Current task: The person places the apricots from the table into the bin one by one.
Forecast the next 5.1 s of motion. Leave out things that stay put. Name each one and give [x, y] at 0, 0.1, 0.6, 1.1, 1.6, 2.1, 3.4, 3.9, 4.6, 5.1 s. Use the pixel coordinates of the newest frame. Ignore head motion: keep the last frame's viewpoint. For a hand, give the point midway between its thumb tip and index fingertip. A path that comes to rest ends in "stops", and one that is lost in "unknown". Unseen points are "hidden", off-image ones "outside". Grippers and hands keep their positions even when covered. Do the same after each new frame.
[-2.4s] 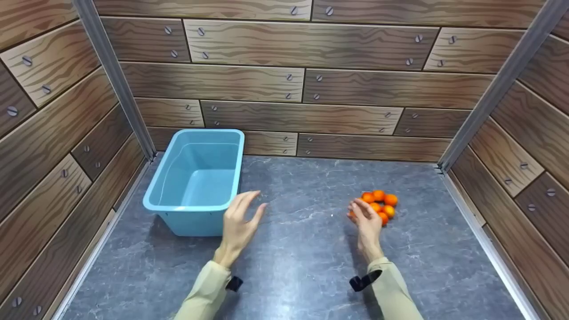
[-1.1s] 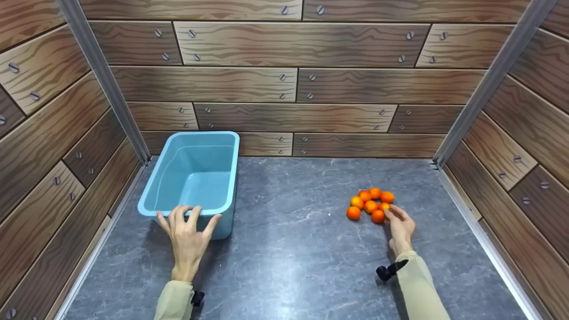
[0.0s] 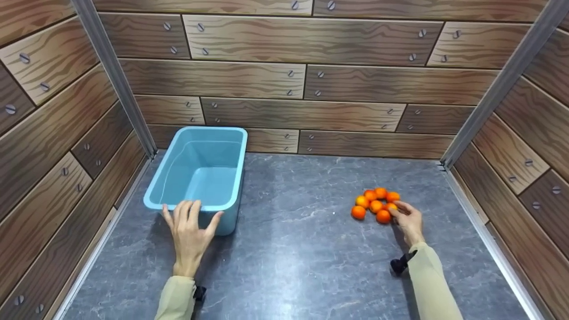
small yellow-orange apricot: [391, 208] [391, 208] [393, 208] [395, 209] [398, 208] [398, 200] [341, 182] [317, 177] [283, 169] [259, 168]
right hand: [395, 207] [397, 207] [395, 206] [397, 208] [401, 206] [397, 200] [346, 183] [323, 179] [290, 171] [267, 171]

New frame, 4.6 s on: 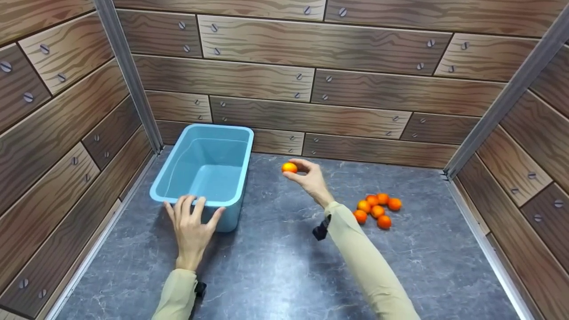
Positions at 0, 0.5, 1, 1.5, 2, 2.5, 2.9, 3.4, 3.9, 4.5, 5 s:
small yellow-orange apricot: [289, 168] [267, 165] [246, 167] [232, 164] [232, 156] [229, 170] stops
right hand: [294, 172] [272, 170] [250, 171] [239, 170] [236, 165] [239, 164] [239, 166] [256, 172] [282, 185] [320, 195] [351, 200]

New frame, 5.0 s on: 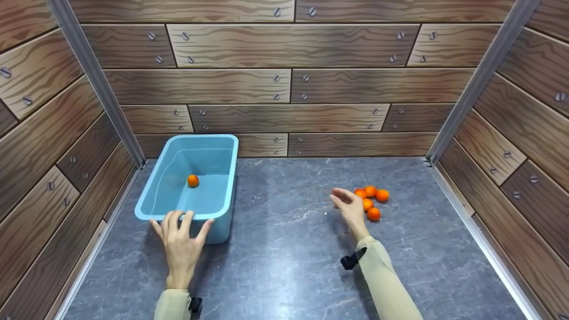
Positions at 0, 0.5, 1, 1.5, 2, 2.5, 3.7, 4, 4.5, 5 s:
small red-orange apricot: [373, 214] [373, 214] [373, 214] [374, 213] [373, 213] [380, 207] [310, 177] [293, 172] [256, 170] [228, 166]
right hand: [340, 196] [367, 199] [383, 203] [378, 211] [375, 213] [379, 209] [314, 180] [296, 175] [264, 173] [237, 168]

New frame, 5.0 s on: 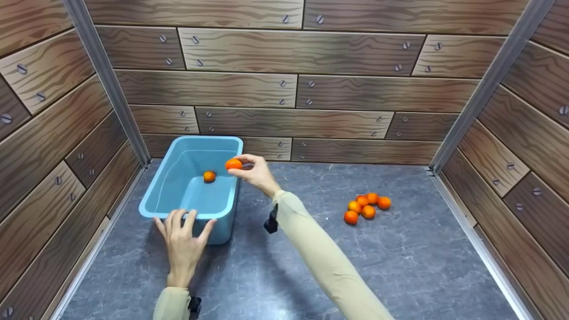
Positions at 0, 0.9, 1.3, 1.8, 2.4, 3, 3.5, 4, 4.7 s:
small red-orange apricot: [234, 165] [215, 179] [217, 179] [202, 174] stops
right hand: [241, 170] [223, 184] [222, 181] [228, 178] [256, 189] [295, 199] [333, 195] [359, 193] [389, 197]

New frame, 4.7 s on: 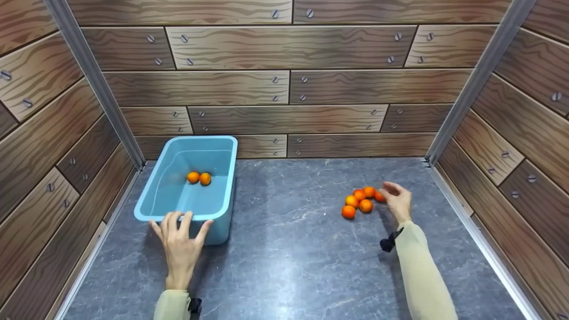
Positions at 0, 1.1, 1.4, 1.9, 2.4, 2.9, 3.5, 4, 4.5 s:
small orange apricot: [380, 196] [383, 201] [382, 200] [378, 189] [360, 184] [343, 182] [316, 180] [298, 176] [278, 175]
right hand: [386, 190] [385, 201] [386, 200] [381, 192] [364, 186] [348, 184] [322, 184] [305, 180] [286, 179]

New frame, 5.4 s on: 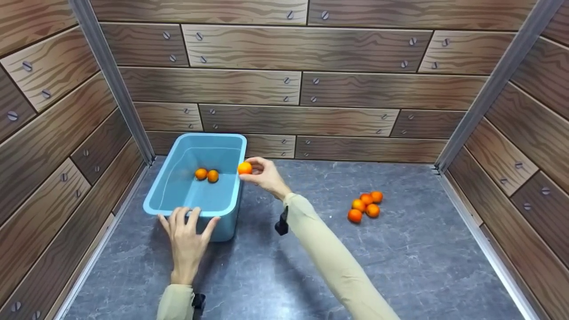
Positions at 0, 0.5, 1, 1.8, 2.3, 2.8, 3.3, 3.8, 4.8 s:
small orange apricot: [244, 169] [228, 168] [218, 170] [217, 197] stops
right hand: [252, 174] [236, 173] [225, 176] [229, 172] [237, 174] [252, 182] [278, 189] [308, 194] [374, 204]

